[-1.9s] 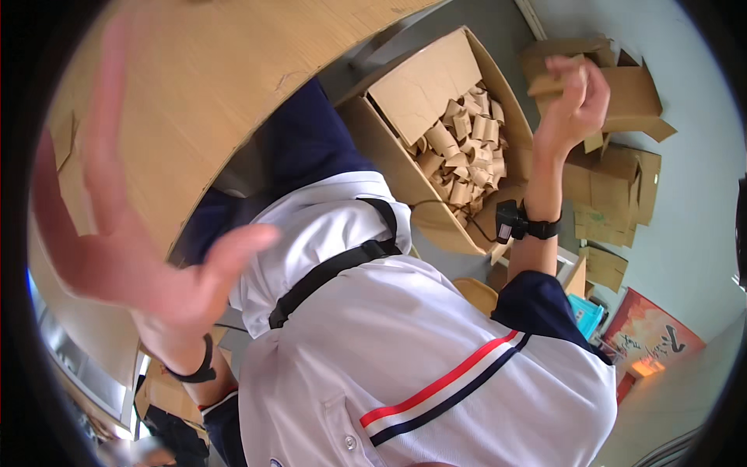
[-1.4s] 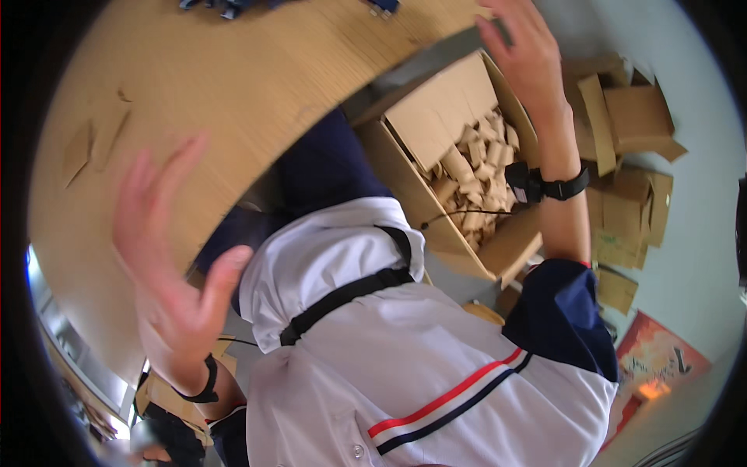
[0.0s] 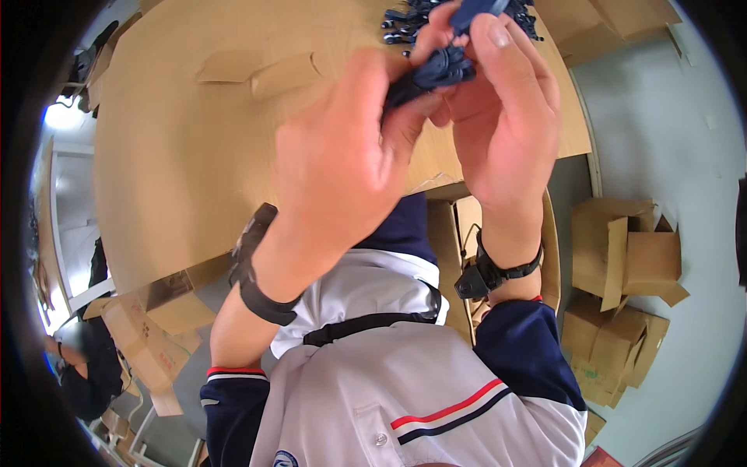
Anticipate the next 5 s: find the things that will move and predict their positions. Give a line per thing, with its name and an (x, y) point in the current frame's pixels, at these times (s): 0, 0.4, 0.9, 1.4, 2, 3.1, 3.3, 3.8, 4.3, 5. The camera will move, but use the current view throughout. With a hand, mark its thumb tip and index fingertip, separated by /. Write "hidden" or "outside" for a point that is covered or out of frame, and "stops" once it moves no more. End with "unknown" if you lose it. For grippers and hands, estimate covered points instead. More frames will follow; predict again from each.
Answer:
small kraft paper pillow box: (286, 75) (286, 75) (286, 75) (305, 101) (350, 162) (325, 201) (325, 201) (314, 205) (316, 206) (323, 109)
coiled navy earphones: (441, 68) (412, 91) (416, 77) (488, 25) (519, 13) (347, 201) (347, 173) (322, 191) hidden hidden
left hand: (427, 93)/(412, 73) (413, 124)/(406, 147) (395, 101)/(376, 101) (323, 112)/(313, 85) (390, 172)/(395, 134) (392, 232)/(399, 177) (382, 219)/(380, 160) (367, 223)/(380, 183) (360, 224)/(363, 191) (267, 83)/(278, 38)
right hand: (491, 31)/(452, 19) (487, 71)/(487, 32) (435, 82)/(437, 54) (488, 11)/outside (515, 95)/(512, 25) (383, 217)/(350, 179) (384, 183)/(377, 153) (347, 196)/(320, 171) (357, 198)/(334, 193) (348, 126)/(356, 94)

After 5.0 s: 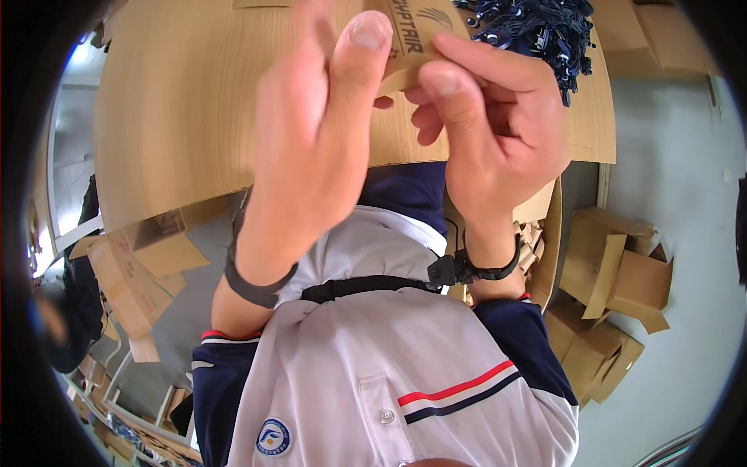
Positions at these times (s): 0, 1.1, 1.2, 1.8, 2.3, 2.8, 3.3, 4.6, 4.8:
small kraft paper pillow box: (414, 41) (448, 118) (444, 111) (470, 168) (491, 113) (468, 143) (498, 98) (449, 132) (435, 86)
left hand: outside (397, 134)/(357, 123) (395, 116)/(360, 117) (440, 131)/(421, 40) (471, 161)/(459, 67) (452, 168)/(466, 116) (446, 152)/(476, 113) (436, 179)/(474, 87) (445, 106)/(440, 62)
right hand: (435, 67)/(450, 38) (371, 162)/(356, 137) (362, 150)/(356, 120) (382, 184)/(387, 131) (459, 141)/(422, 95) (418, 180)/(408, 81) (454, 129)/(452, 50) (487, 126)/(487, 106) (475, 104)/(479, 96)

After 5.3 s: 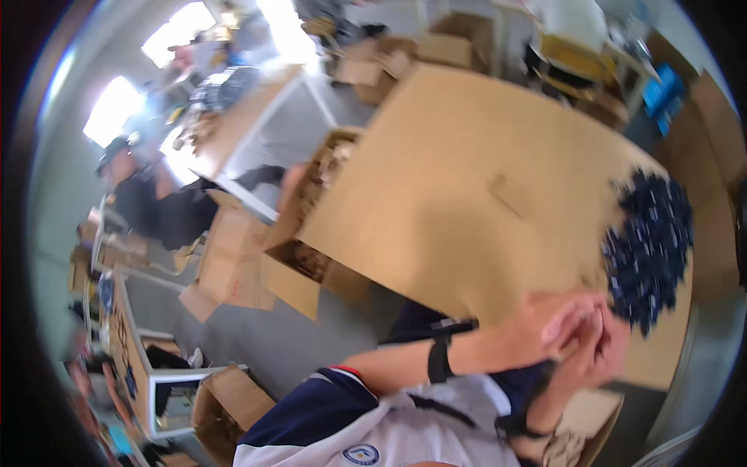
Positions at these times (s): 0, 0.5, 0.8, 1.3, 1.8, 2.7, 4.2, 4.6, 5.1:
small kraft paper pillow box: (564, 326) (559, 346) (525, 392) (560, 378) (594, 447) hidden hidden hidden hidden
small kraft paper pillow box: (509, 195) (509, 195) (509, 195) (509, 195) (509, 195) (509, 195) (508, 198) (490, 192) (569, 286)
coiled navy earphones: hidden hidden hidden hidden hidden (689, 255) (679, 216) (671, 226) (662, 256)
left hand: (577, 307)/(591, 297) (551, 331)/(556, 334) (543, 379)/(548, 375) (536, 381)/(568, 363) (456, 414)/(462, 389) (456, 362)/(439, 347) (490, 194)/(513, 180) (493, 209)/(507, 185) (581, 300)/(583, 283)
right hand: (596, 314)/(599, 303) (530, 346)/(543, 322) (512, 415)/(509, 389) (591, 395)/(525, 378) (589, 440)/(610, 439) (684, 255)/(687, 240) (676, 222)/(681, 205) (696, 201)/(712, 173) (664, 245)/(677, 211)

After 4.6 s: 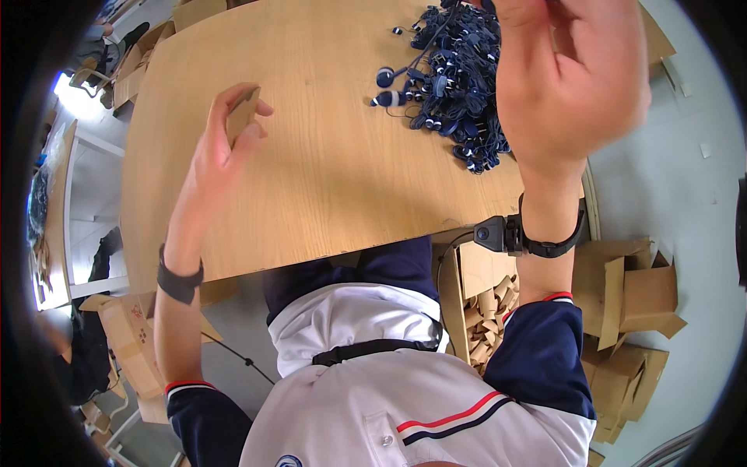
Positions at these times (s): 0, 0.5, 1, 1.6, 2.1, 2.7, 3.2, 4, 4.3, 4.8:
small kraft paper pillow box: (242, 117) (377, 164) (361, 200) (352, 225) (337, 229) (354, 248) (377, 152) (407, 258) (394, 249) (392, 228)
coiled navy earphones: (476, 6) (450, 28) (350, 172) (373, 210) (337, 213) hidden hidden hidden hidden hidden
left hand: (258, 132)/(263, 97) (404, 172)/(396, 151) (407, 207)/(398, 186) (402, 236)/(399, 216) (383, 235)/(391, 213) (374, 256)/(383, 239) (341, 152)/(392, 139) (378, 262)/(369, 234) (388, 271)/(362, 260) (408, 254)/(386, 172)
right hand: outside (444, 6)/outside (391, 134)/(354, 107) (401, 193)/(382, 190) (371, 228)/(344, 202) (368, 241)/(360, 230) (373, 217)/(380, 194) (363, 296)/(328, 254) (353, 268)/(346, 232) (379, 265)/(370, 239)

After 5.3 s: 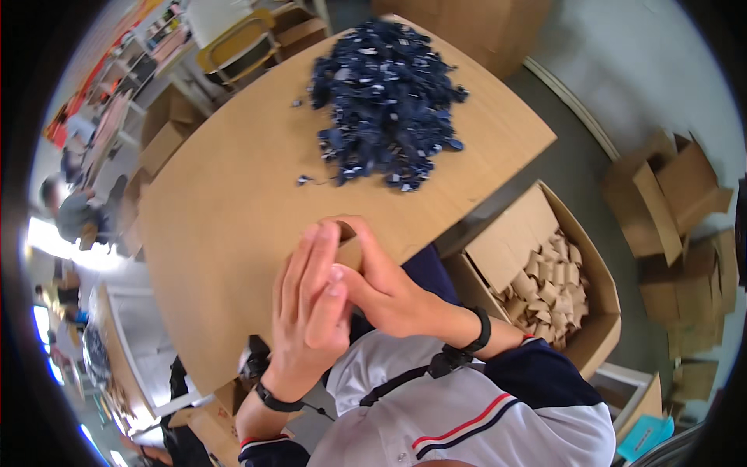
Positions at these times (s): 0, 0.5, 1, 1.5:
small kraft paper pillow box: (348, 248) (350, 259) (336, 253) (394, 274)
left hand: (341, 286)/(347, 272) (347, 274)/(331, 230) (317, 245)/(322, 225) (362, 275)/(381, 262)
right hand: (335, 267)/(325, 227) (374, 266)/(374, 258) (353, 258)/(336, 238) (381, 279)/(357, 257)

